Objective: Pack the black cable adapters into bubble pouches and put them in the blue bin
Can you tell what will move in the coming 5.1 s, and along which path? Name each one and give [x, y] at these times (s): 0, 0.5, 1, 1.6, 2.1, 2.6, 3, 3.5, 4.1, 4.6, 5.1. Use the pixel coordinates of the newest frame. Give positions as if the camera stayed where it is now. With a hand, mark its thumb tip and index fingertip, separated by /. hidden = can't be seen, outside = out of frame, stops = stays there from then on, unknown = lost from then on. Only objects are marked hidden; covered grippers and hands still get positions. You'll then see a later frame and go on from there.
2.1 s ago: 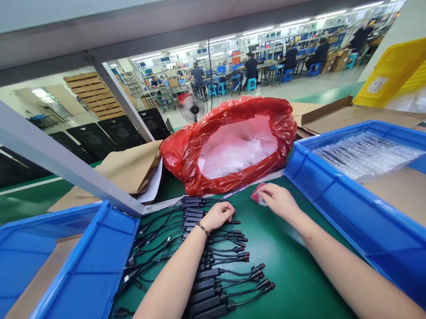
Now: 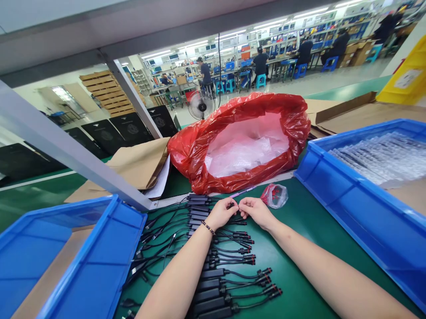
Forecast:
left hand: [238, 208]/[238, 208] [240, 209]/[236, 208] [239, 208]/[236, 208] [228, 203]/[233, 199] [228, 206]/[236, 200] [236, 200]/[237, 203] [234, 201]/[236, 200] stops
right hand: [238, 206]/[241, 209] [240, 204]/[241, 209] [239, 206]/[241, 210] [244, 198]/[243, 198] [241, 200]/[241, 200] [266, 190]/[261, 192] [274, 197]/[272, 202] [279, 194]/[278, 199] [242, 194]/[242, 199] [238, 199]/[238, 203] [237, 198]/[237, 202]

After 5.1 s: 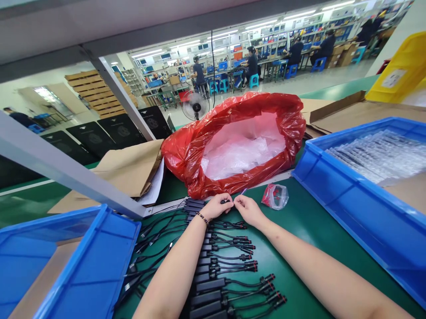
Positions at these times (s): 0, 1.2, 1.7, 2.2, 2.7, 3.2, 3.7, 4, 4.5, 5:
left hand: [235, 203]/[232, 206] [234, 202]/[231, 206] [231, 196]/[231, 202] [232, 197]/[232, 202] [234, 201]/[232, 202] [233, 202]/[234, 203] [222, 191]/[226, 191] [188, 234]/[193, 227] outside outside
right hand: [235, 201]/[236, 206] [235, 201]/[235, 206] [238, 194]/[237, 193] [235, 196]/[236, 199] [235, 198]/[236, 202] [236, 197]/[236, 202] [243, 193]/[239, 192] [243, 196]/[241, 196] outside outside

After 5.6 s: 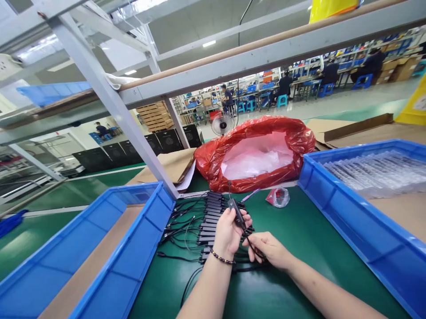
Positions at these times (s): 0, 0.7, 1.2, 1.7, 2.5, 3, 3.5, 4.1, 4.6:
black cable adapter with inline controller: [237, 214] [236, 218] [234, 227] [248, 229] [253, 234] [257, 233] [256, 235] [247, 230] [265, 238]
left hand: [236, 207]/[237, 211] [241, 218]/[236, 212] [233, 215]/[234, 217] [256, 227]/[255, 229] [260, 229]/[261, 237] [264, 232]/[260, 241] [265, 232]/[262, 240] [257, 226]/[255, 232] [278, 255]/[274, 255]
right hand: [249, 237]/[245, 250] [244, 241]/[247, 253] [242, 245]/[248, 258] [259, 226]/[258, 230] [257, 224]/[258, 227] [258, 225]/[261, 229] [277, 205]/[278, 207] [256, 248]/[243, 225] [263, 219]/[263, 237]

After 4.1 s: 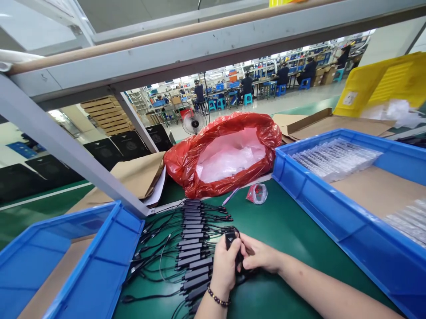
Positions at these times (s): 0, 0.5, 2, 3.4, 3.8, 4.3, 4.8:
black cable adapter with inline controller: [232, 247] [253, 252] [235, 240] [222, 236] [227, 236] [246, 244] [240, 243]
clear bubble pouch: hidden hidden hidden [222, 189] [243, 221] [261, 196] [240, 211]
left hand: [242, 237]/[241, 242] [268, 264]/[263, 265] [249, 244]/[244, 249] [235, 237]/[237, 238] [241, 237]/[240, 239] [259, 255]/[255, 260] [252, 248]/[246, 233]
right hand: [244, 266]/[227, 238] [248, 227]/[250, 247] [217, 165]/[218, 161] [227, 186]/[228, 192] [258, 213]/[253, 200] [261, 201]/[260, 206] [247, 229]/[248, 237]

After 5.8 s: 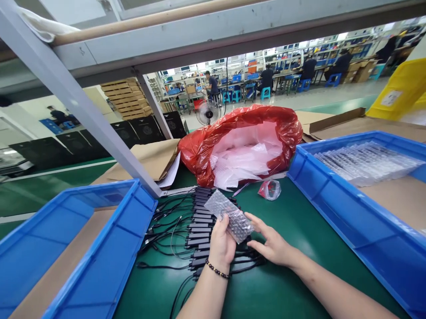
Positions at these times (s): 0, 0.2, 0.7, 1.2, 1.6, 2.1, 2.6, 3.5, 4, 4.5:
black cable adapter with inline controller: [236, 226] [243, 229] [247, 229] [260, 237] [261, 226] [308, 195] [308, 196] [320, 208] stops
black cable adapter with inline controller: [201, 273] [201, 273] [201, 273] [201, 273] [201, 273] [201, 273] [201, 273] [213, 288] [234, 259] [231, 232]
clear bubble pouch: [229, 215] [237, 220] [244, 223] [260, 237] [260, 225] [307, 193] [307, 194] [320, 208] stops
left hand: [227, 214]/[230, 209] [238, 220]/[239, 215] [252, 230]/[248, 218] [272, 248]/[265, 235] [265, 238]/[256, 224] [277, 256]/[269, 246] [287, 274]/[279, 271] unknown
right hand: [251, 240]/[244, 213] [247, 238]/[246, 208] [256, 242]/[244, 221] [258, 218]/[256, 223] [263, 222]/[260, 203] [318, 199]/[315, 197] [311, 204]/[310, 203] [241, 270]/[241, 280] [252, 260]/[246, 253] [254, 228]/[253, 235]

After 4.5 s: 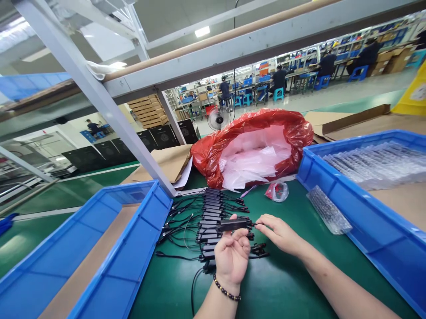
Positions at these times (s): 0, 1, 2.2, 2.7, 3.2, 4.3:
black cable adapter with inline controller: [234, 225] [232, 223] [253, 236] [261, 239] [259, 237] [256, 227]
left hand: [235, 236]/[234, 216] [233, 215]/[232, 214] [261, 230]/[261, 231] [273, 240]/[267, 243] [270, 235]/[265, 239] [269, 238]/[266, 241]
right hand: [257, 224]/[256, 231] [247, 238]/[249, 249] [257, 222]/[259, 227] [270, 206]/[266, 207] [282, 198]/[280, 200] [262, 195]/[259, 198]

